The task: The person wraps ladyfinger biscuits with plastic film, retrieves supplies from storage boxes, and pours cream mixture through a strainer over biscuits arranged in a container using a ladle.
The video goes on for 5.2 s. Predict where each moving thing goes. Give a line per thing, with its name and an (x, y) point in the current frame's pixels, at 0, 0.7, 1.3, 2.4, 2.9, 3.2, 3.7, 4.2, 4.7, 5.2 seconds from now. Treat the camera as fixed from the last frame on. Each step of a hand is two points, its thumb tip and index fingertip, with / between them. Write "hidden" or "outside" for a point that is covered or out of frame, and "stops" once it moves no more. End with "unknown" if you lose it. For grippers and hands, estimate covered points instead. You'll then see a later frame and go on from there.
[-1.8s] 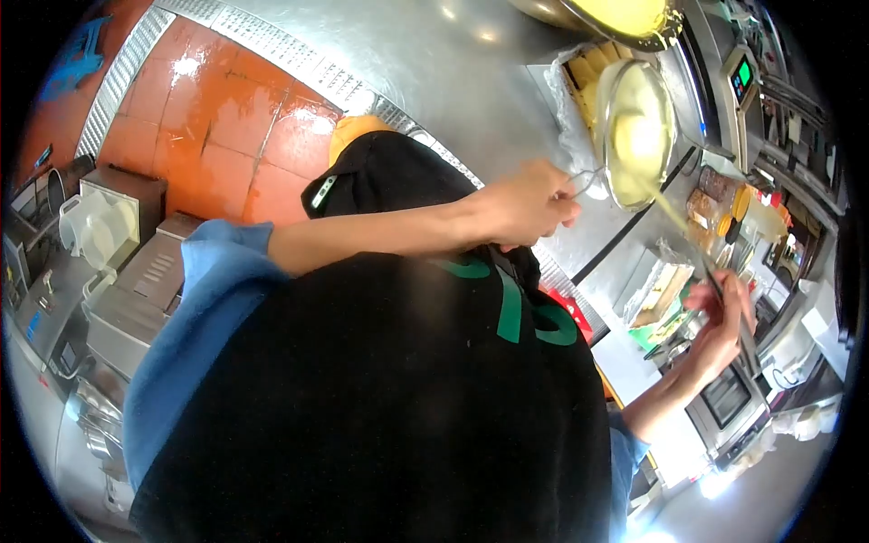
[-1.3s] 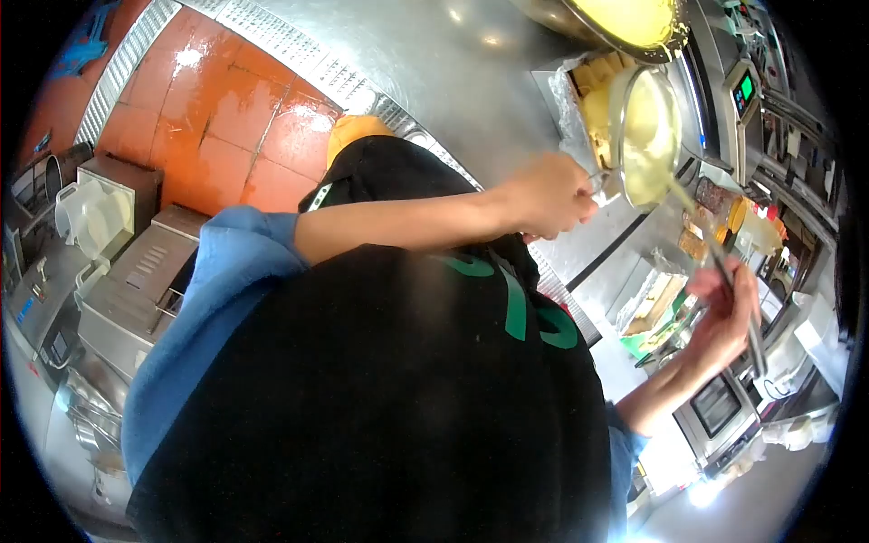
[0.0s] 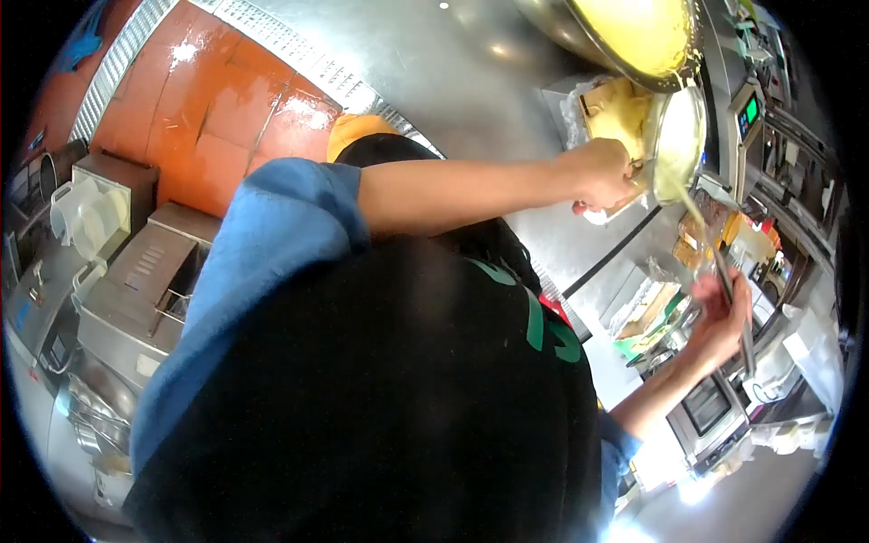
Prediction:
metal mesh strainer: (676, 143) (670, 141) (647, 158) (647, 164) (638, 162) (637, 157) (640, 158) (644, 156) (654, 165) (698, 206)
long-handled metal ladle: (703, 228) (696, 233) (685, 253) (676, 281) (666, 267) (660, 263) (673, 257) (674, 253) (675, 268) (692, 302)
left hand: (624, 195)/(610, 204) (617, 192)/(598, 201) (577, 223)/(561, 228) (577, 235)/(562, 243) (570, 233)/(558, 238) (574, 226)/(562, 234) (568, 225)/(562, 234) (573, 229)/(562, 238) (581, 233)/(565, 238) (612, 248)/(593, 256)
right hand: (741, 284)/(730, 268) (741, 279)/(725, 268) (726, 301)/(707, 295) (650, 376)/(651, 368) (650, 338)/(649, 329) (651, 342)/(650, 332) (668, 332)/(667, 325) (681, 327)/(679, 315) (682, 335)/(680, 325) (711, 370)/(699, 347)

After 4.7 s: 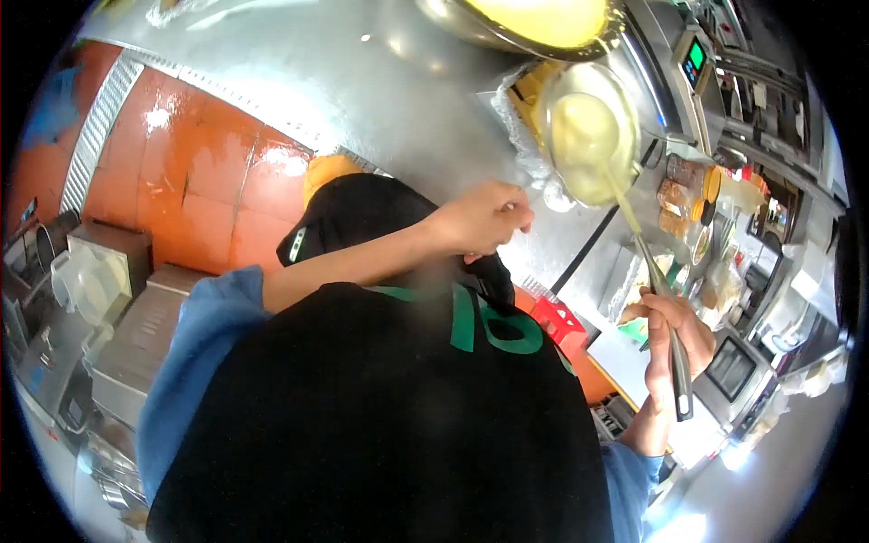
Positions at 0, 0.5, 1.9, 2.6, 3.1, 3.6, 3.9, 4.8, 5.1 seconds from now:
metal mesh strainer: (589, 133) (647, 161) outside outside outside outside outside outside outside
long-handled metal ladle: (634, 231) (667, 262) outside outside outside outside outside outside outside
film-lined square pan of ladyfingers with cream: (530, 109) (530, 109) (572, 121) (644, 207) (650, 210) stops
film-lined square pan of plain ladyfingers: (633, 282) (633, 282) (633, 282) (633, 282) (633, 282) (633, 282) (637, 293) (567, 168) (568, 118)
left hand: (530, 220)/(517, 229) (562, 227)/(546, 240) outside/(504, 6) outside/(514, 15) outside/(500, 0) outside outside outside outside
right hand: (659, 298)/(654, 289) (706, 329)/(688, 308) (589, 184)/(584, 192) (626, 249)/(616, 252) (632, 246)/(622, 248) (628, 299)/(614, 286) (618, 304)/(616, 303) (546, 225)/(536, 221) (547, 166)/(534, 165)

